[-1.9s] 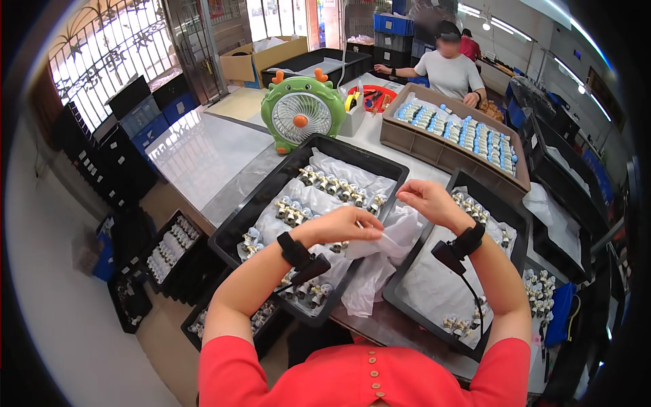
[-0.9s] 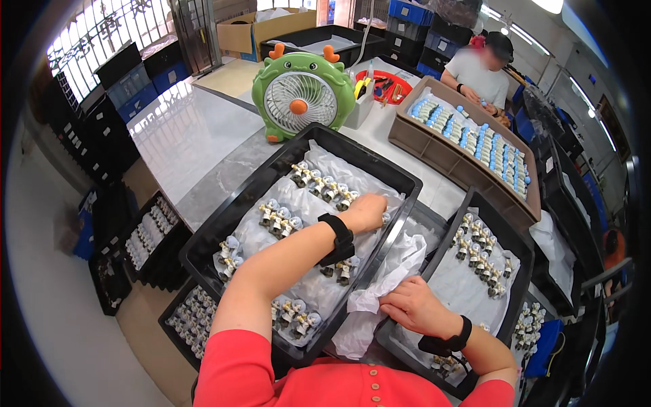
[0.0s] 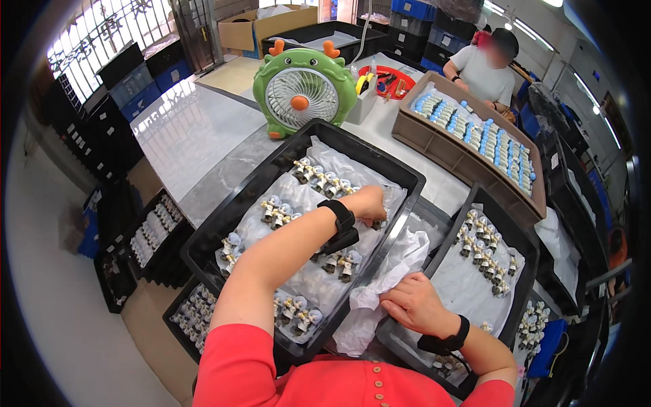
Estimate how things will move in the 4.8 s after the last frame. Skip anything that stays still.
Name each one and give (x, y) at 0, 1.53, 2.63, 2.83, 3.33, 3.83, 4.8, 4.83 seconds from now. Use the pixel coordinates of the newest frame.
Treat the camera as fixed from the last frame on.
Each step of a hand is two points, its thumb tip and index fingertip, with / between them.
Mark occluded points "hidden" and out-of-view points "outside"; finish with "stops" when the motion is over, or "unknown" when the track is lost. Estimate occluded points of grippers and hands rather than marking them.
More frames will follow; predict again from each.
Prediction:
left hand: (382, 217)/(373, 218) (390, 191)/(393, 187) (363, 276)/(367, 247) (318, 198)/(320, 187) (328, 195)/(334, 185) (293, 304)/(306, 288) (324, 334)/(342, 312) (334, 339)/(353, 315)

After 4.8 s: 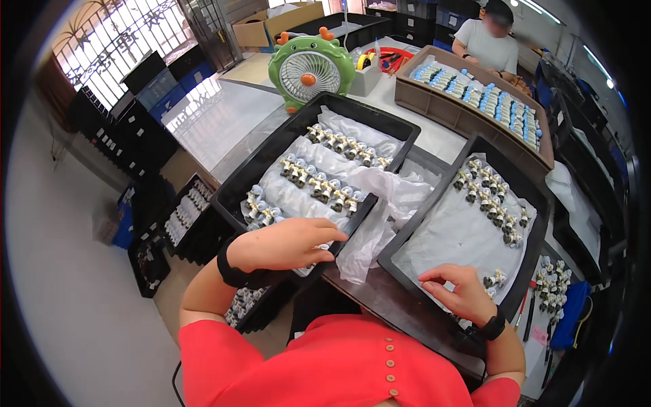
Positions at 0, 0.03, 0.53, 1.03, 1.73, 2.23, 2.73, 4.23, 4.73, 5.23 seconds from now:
white tissue paper sheet: (381, 212) (381, 212) (381, 212) (381, 212) (384, 214) (403, 191) (433, 196) (337, 165) (288, 230) (303, 251)
left hand: (327, 261)/(344, 240) (334, 262)/(353, 240) (417, 303)/(442, 291) (431, 271)/(437, 270) (385, 183)/(387, 164) (416, 193)/(399, 147) (410, 185)/(408, 168) (288, 105)/(287, 105) (230, 185)/(232, 164) (305, 237)/(314, 220)
right hand: (428, 285)/(424, 279) (428, 286)/(423, 279) (426, 284)/(422, 278) (474, 201)/(478, 183) (417, 176)/(411, 167) (463, 168)/(451, 163) (521, 192)/(510, 188) (497, 141)/(486, 134) (406, 145)/(398, 130) (396, 164)/(392, 155)

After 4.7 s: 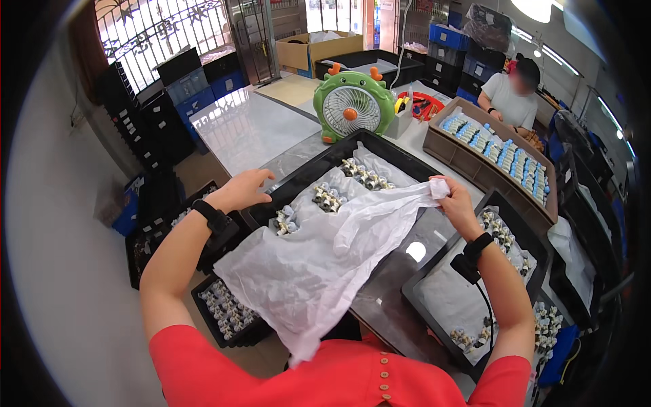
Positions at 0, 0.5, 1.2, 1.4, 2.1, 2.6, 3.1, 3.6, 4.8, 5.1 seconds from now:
white tissue paper sheet: (320, 254) (332, 276) (277, 290) (312, 314) (344, 371) (343, 340) (281, 268) (318, 286) (284, 276) (263, 269)
left hand: (268, 200)/(272, 180) (332, 263)/(343, 249) (246, 190)/(249, 173) (233, 184)/(237, 172) (367, 336)/(375, 306) (316, 312)/(321, 305) (274, 173)/(269, 174) (325, 212)/(334, 174) (297, 189)/(296, 186) (315, 170)/(307, 168)
right hand: (436, 193)/(431, 179) (425, 209)/(423, 200) (385, 232)/(379, 222) (391, 203)/(390, 199) (430, 244)/(423, 237) (447, 253)/(441, 247) (399, 237)/(396, 232) (415, 230)/(409, 222) (393, 231)/(394, 225) (372, 228)/(375, 217)

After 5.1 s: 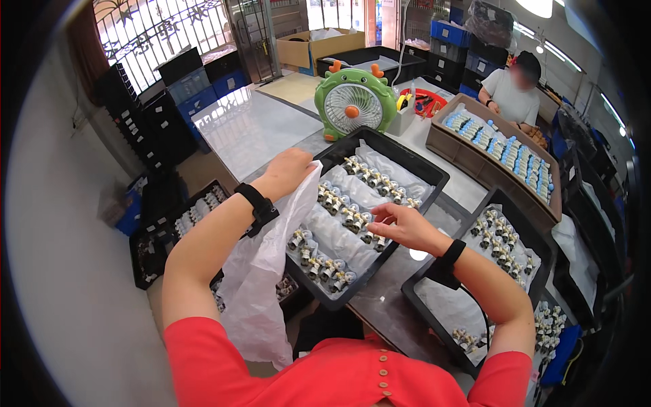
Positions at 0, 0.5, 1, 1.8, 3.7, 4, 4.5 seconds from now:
white tissue paper sheet: (262, 270) (304, 271) (325, 253) (285, 270) (265, 263) (269, 250) (345, 231)
left hand: (314, 169)/(305, 166) (361, 191)/(352, 177) (308, 173)/(312, 168) (286, 155)/(293, 149) (240, 175)/(239, 167) (252, 156)/(249, 152) (353, 156)/(341, 153)
right hand: (372, 227)/(374, 215) (351, 227)/(350, 222) (387, 212)/(383, 206) (362, 246)/(362, 244) (327, 222)/(334, 217) (342, 212)/(339, 213) (418, 202)/(419, 191)

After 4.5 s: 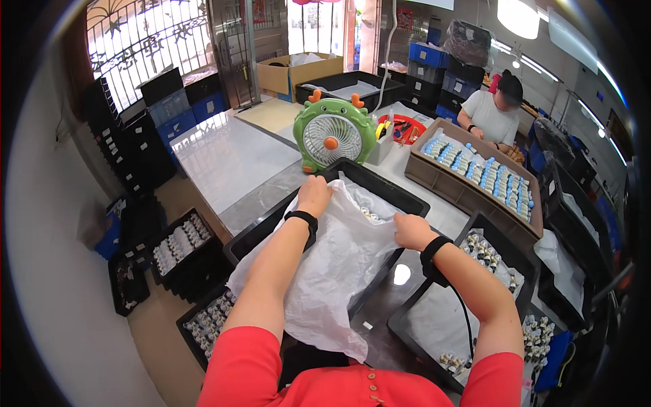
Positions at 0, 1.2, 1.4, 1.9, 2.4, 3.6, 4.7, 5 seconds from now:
left hand: (331, 189)/(320, 186) (336, 189)/(331, 192) (337, 187)/(328, 188) (335, 186)/(337, 181) (360, 210)/(358, 201) (357, 226)/(345, 198) (354, 225)/(346, 201) (353, 219)/(344, 202)
right hand: (399, 233)/(399, 222) (386, 228)/(387, 231) (394, 228)/(394, 229) (400, 221)/(399, 215) (398, 221)/(396, 218) (375, 255)/(371, 224) (383, 234)/(381, 227) (383, 233)/(380, 230)

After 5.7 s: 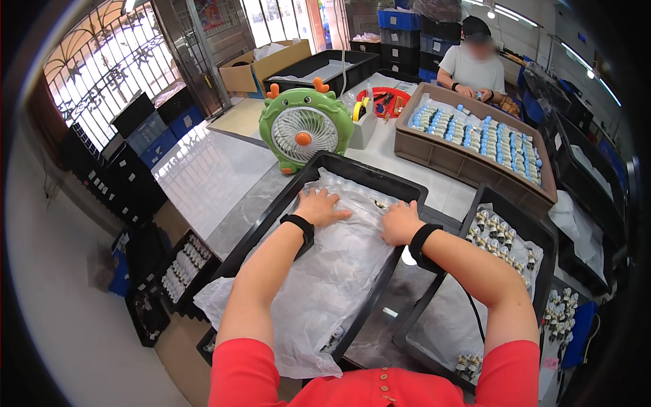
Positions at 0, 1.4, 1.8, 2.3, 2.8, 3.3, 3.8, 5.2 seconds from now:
white tissue paper sheet: (317, 273) (322, 270) (321, 268) (318, 270) (331, 290) stops
small figurine with pale blue hair: (473, 234) (473, 234) (473, 234) (473, 237) (481, 244) (479, 269) (468, 282) (470, 287)
left hand: (349, 215)/(335, 198) (359, 216)/(349, 193) (361, 220)/(352, 195) (367, 224)/(366, 207) (446, 235)/(450, 218) (469, 274)/(469, 244) (453, 280)/(451, 257) (444, 268)/(460, 266)
right hand: (390, 233)/(388, 226) (481, 248)/(485, 221) (462, 245)/(477, 225) (465, 247)/(470, 229) (468, 254)/(477, 221) (458, 283)/(479, 242) (446, 298)/(471, 246) (443, 311)/(465, 256)

